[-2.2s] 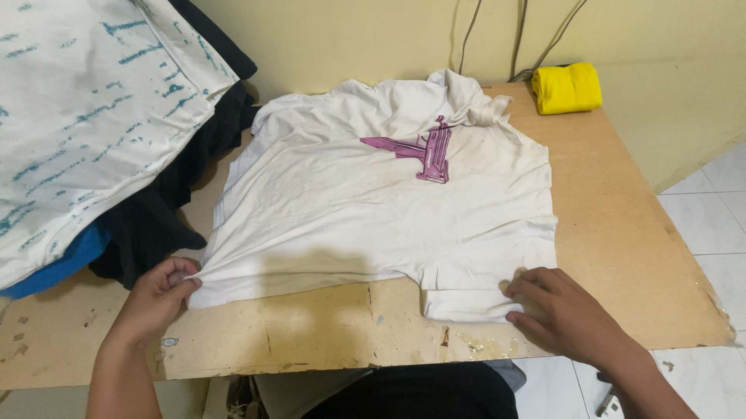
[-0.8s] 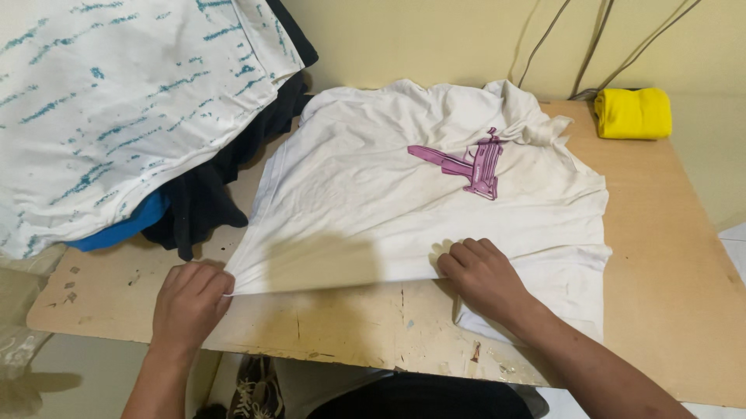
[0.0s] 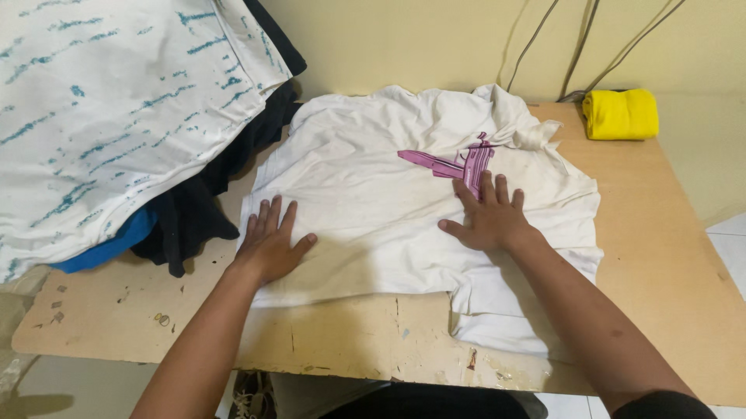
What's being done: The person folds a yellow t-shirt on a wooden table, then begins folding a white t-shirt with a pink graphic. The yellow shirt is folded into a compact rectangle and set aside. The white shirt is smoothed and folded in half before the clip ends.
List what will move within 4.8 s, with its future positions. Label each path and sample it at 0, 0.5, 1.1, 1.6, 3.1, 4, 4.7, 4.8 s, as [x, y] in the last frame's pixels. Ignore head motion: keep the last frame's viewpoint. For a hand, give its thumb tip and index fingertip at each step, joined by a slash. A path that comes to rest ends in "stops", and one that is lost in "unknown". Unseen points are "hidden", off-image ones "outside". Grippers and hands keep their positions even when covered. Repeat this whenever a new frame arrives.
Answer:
left hand: [311, 237]/[290, 203] [305, 228]/[291, 191] [303, 267]/[300, 217] [466, 353]/[473, 331] [478, 349]/[485, 307] [467, 327]/[475, 313] [466, 273]/[457, 269] [461, 270]/[453, 265]
right hand: [441, 228]/[458, 180] [460, 220]/[470, 176] [545, 338]/[546, 306] [563, 361]/[559, 337] [541, 349]/[538, 308] [550, 347]/[554, 329] [560, 282]/[561, 269] [557, 280]/[560, 267]

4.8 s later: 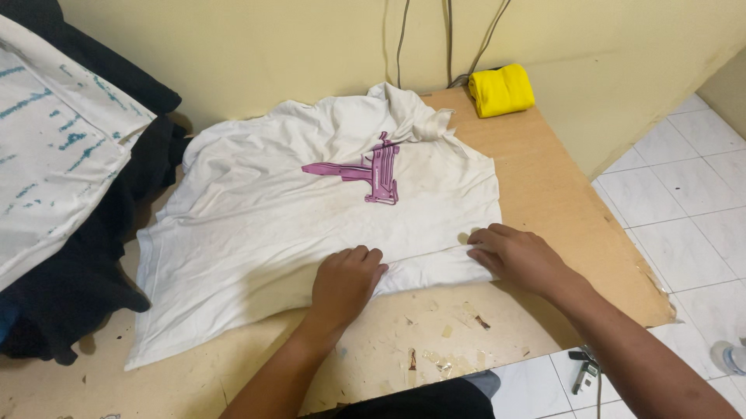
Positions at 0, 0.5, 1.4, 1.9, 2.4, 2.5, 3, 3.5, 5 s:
left hand: [385, 269]/[376, 266] [324, 321]/[330, 296] [161, 354]/[167, 341] [147, 326]/[148, 317] [150, 297]/[143, 291] [158, 301]/[150, 298] [164, 322]/[161, 308] [147, 298]/[148, 296] [169, 291]/[166, 283]
right hand: [473, 256]/[474, 242] [443, 295]/[432, 252] [454, 284]/[443, 256] [458, 254]/[452, 238] [452, 231]/[459, 225] [452, 230]/[459, 225] [451, 229]/[458, 224] [451, 227]/[457, 222] [460, 213]/[465, 209]

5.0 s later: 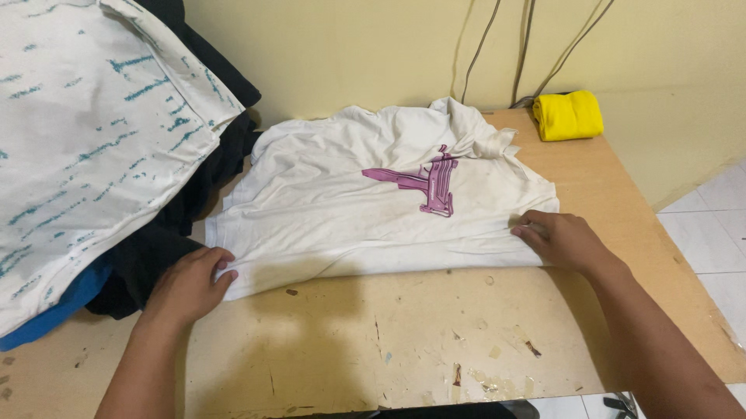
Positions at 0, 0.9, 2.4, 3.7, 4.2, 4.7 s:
white t-shirt with pink graphic: [387, 216] [386, 218] [387, 220] [392, 234] stops
left hand: [229, 273]/[227, 266] [220, 269]/[205, 267] [281, 289]/[272, 253] [263, 328]/[277, 304] [260, 305]/[265, 293] [259, 281]/[245, 286]

